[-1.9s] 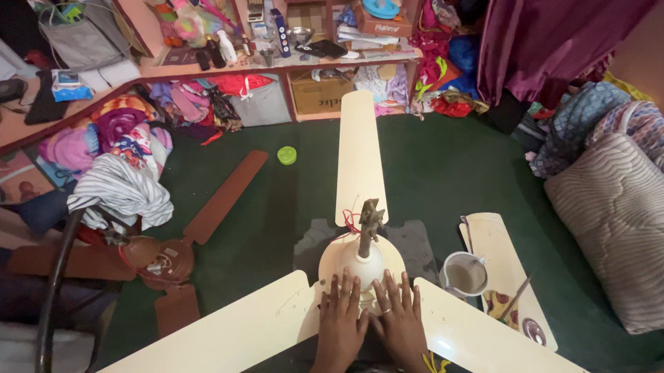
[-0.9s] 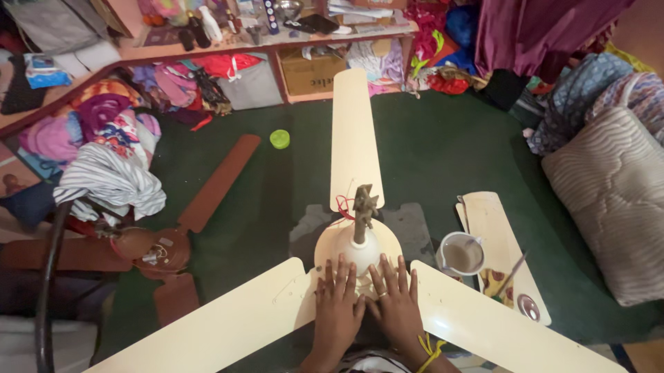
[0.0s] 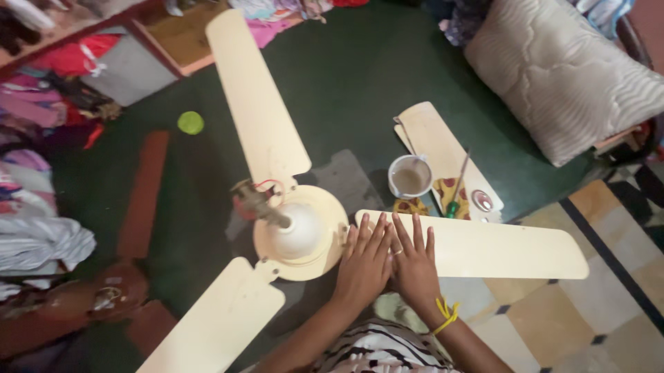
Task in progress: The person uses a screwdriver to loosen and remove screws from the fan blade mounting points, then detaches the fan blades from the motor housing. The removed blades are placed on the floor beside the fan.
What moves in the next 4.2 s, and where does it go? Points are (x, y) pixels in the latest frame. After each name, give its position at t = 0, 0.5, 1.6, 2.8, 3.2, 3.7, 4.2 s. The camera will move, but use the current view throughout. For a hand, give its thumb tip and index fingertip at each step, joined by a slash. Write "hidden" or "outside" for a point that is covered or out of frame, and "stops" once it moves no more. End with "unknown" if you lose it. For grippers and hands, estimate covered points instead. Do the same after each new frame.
green-handled screwdriver: (458, 190) (455, 196) (458, 190) (483, 243) (428, 243) (405, 237) (400, 243)
left hand: (390, 257)/(387, 224) (442, 208)/(448, 197) (436, 216)/(442, 199) (391, 264)/(379, 237) (367, 251)/(368, 243) (360, 243)/(352, 229) (358, 244)/(355, 232)
right hand: (390, 258)/(391, 225) (460, 214)/(451, 208) (437, 228)/(430, 223) (538, 260)/(527, 246) (503, 233)/(461, 227) (460, 219)/(439, 211) (451, 234)/(435, 217)

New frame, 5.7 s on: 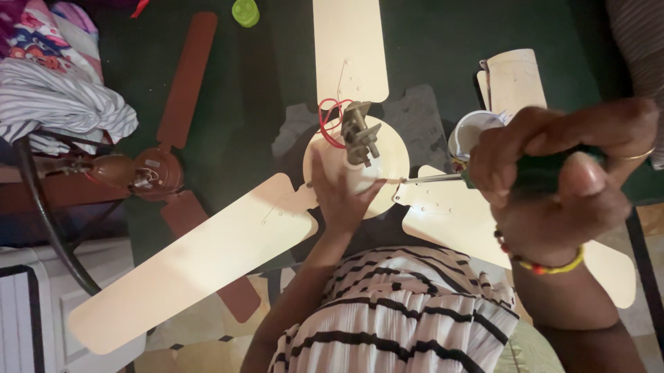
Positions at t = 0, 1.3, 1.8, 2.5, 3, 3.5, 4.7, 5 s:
green-handled screwdriver: (493, 176) (461, 173) (482, 173) (497, 177) (484, 152) (508, 160) (493, 170) (498, 165)
left hand: (382, 179)/(343, 152) (401, 196)/(398, 180) (401, 198)/(396, 176) (403, 188)/(400, 166) (403, 184)/(403, 163) (393, 186)/(395, 169) (397, 168)/(412, 153) (396, 158)/(409, 148)
right hand: (579, 162)/(550, 140) (524, 200)/(480, 176) (578, 157)/(545, 145) (649, 178)/(557, 183) (625, 124)/(533, 162) (639, 166)/(551, 182) (572, 203)/(529, 194) (582, 214)/(527, 182)

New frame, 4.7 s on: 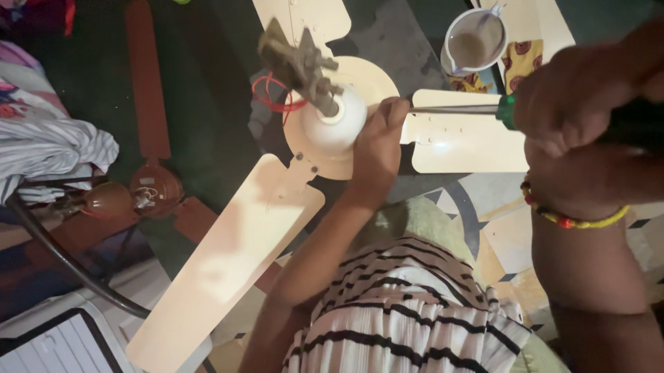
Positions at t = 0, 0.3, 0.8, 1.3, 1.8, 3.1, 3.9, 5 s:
green-handled screwdriver: (524, 112) (531, 105) (529, 89) (512, 92) (521, 97) (547, 107) (561, 152) (542, 150)
left hand: (396, 125)/(409, 102) (392, 111)/(405, 94) (399, 124)/(412, 103) (404, 125)/(412, 104) (404, 125)/(411, 111) (416, 159)/(413, 139) (420, 156)/(416, 136) (422, 157)/(414, 135)
right hand: outside/(584, 129) outside/(578, 114) outside/(573, 48) outside/(579, 52) outside/(572, 53) outside/(582, 47) outside/(622, 74) outside/(654, 77)

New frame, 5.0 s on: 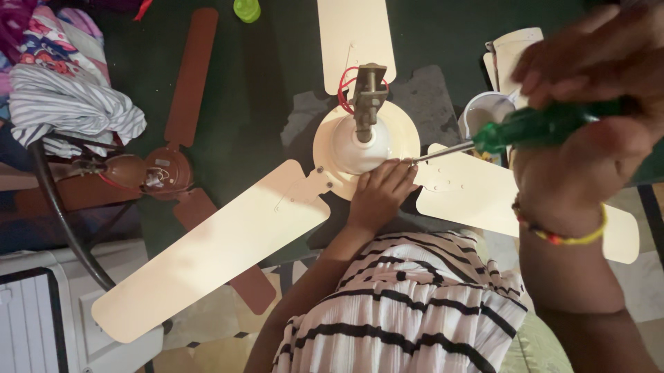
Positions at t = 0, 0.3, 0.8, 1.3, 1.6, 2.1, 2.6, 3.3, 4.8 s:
green-handled screwdriver: (503, 135) (519, 128) (523, 140) (516, 130) (513, 140) (526, 149) (516, 111) (527, 139) (518, 153)
left hand: (415, 186)/(412, 166) (414, 185)/(411, 164) (415, 185)/(413, 163) (416, 184)/(414, 163) (414, 183)/(410, 162) (413, 184)/(412, 162) (418, 183)/(416, 162) (415, 184)/(414, 162) (418, 170)/(421, 163)
right hand: (641, 163)/(570, 104) (654, 122)/(570, 93) (659, 133)/(584, 113) (635, 123)/(575, 113) (646, 117)/(567, 124) (663, 135)/(574, 128) outside/(585, 107) outside/(588, 114) outside/(598, 118)

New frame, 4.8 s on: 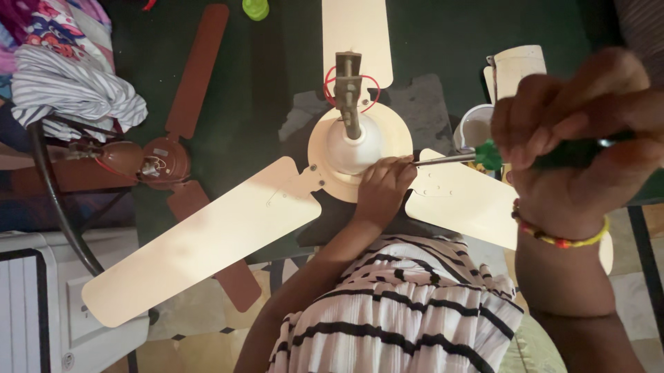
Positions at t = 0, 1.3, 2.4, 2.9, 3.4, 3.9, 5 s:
green-handled screwdriver: (498, 154) (533, 162) hidden (544, 240) (532, 210) hidden (545, 230)
cream fan blade: (493, 207) (493, 207) (505, 213) (496, 209) (486, 215) (465, 203) (491, 186)
white plastic mug: (477, 127) (477, 127) (477, 127) (477, 127) (477, 127) (477, 127) (563, 136)
left hand: (410, 176)/(413, 168) (408, 173)/(409, 161) (403, 166)/(407, 157) (389, 196)/(376, 211) (399, 211)/(394, 213) (422, 204)/(402, 221) (448, 172)/(435, 187)
right hand: (655, 169)/(573, 125) outside/(591, 196) (419, 194)/(432, 143) (415, 192)/(427, 139) (411, 181)/(425, 143) (490, 153)/(498, 161) (562, 166)/(566, 159)

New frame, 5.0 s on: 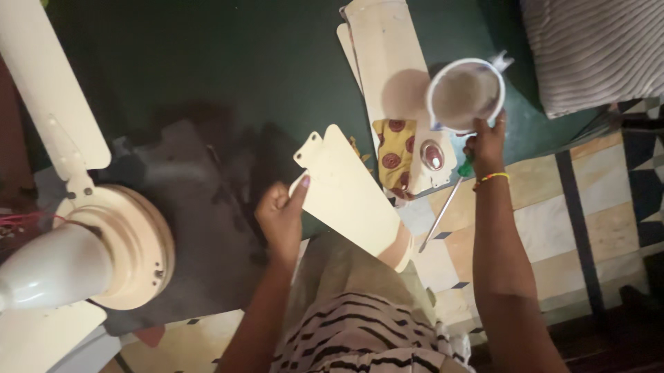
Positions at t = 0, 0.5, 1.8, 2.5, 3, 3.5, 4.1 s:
green-handled screwdriver: (452, 195) (457, 213) (440, 216) (409, 173) (314, 324) (291, 241) (344, 225)
cream fan blade: (353, 197) (327, 192) (392, 146) (383, 153) (270, 241) stops
white plastic mug: (466, 96) (487, 113) stops
left hand: (303, 183)/(283, 210) (282, 174)/(266, 206) (374, 139)/(366, 143) (352, 149)/(355, 153) (267, 244)/(272, 234) (291, 228)/(300, 224) (308, 199)/(312, 195)
right hand: (477, 118)/(486, 106) (494, 132)/(507, 135) (413, 148)/(417, 152) (394, 166)/(402, 168) (322, 317)/(334, 312) (284, 236)/(295, 238) (356, 248)/(361, 232)

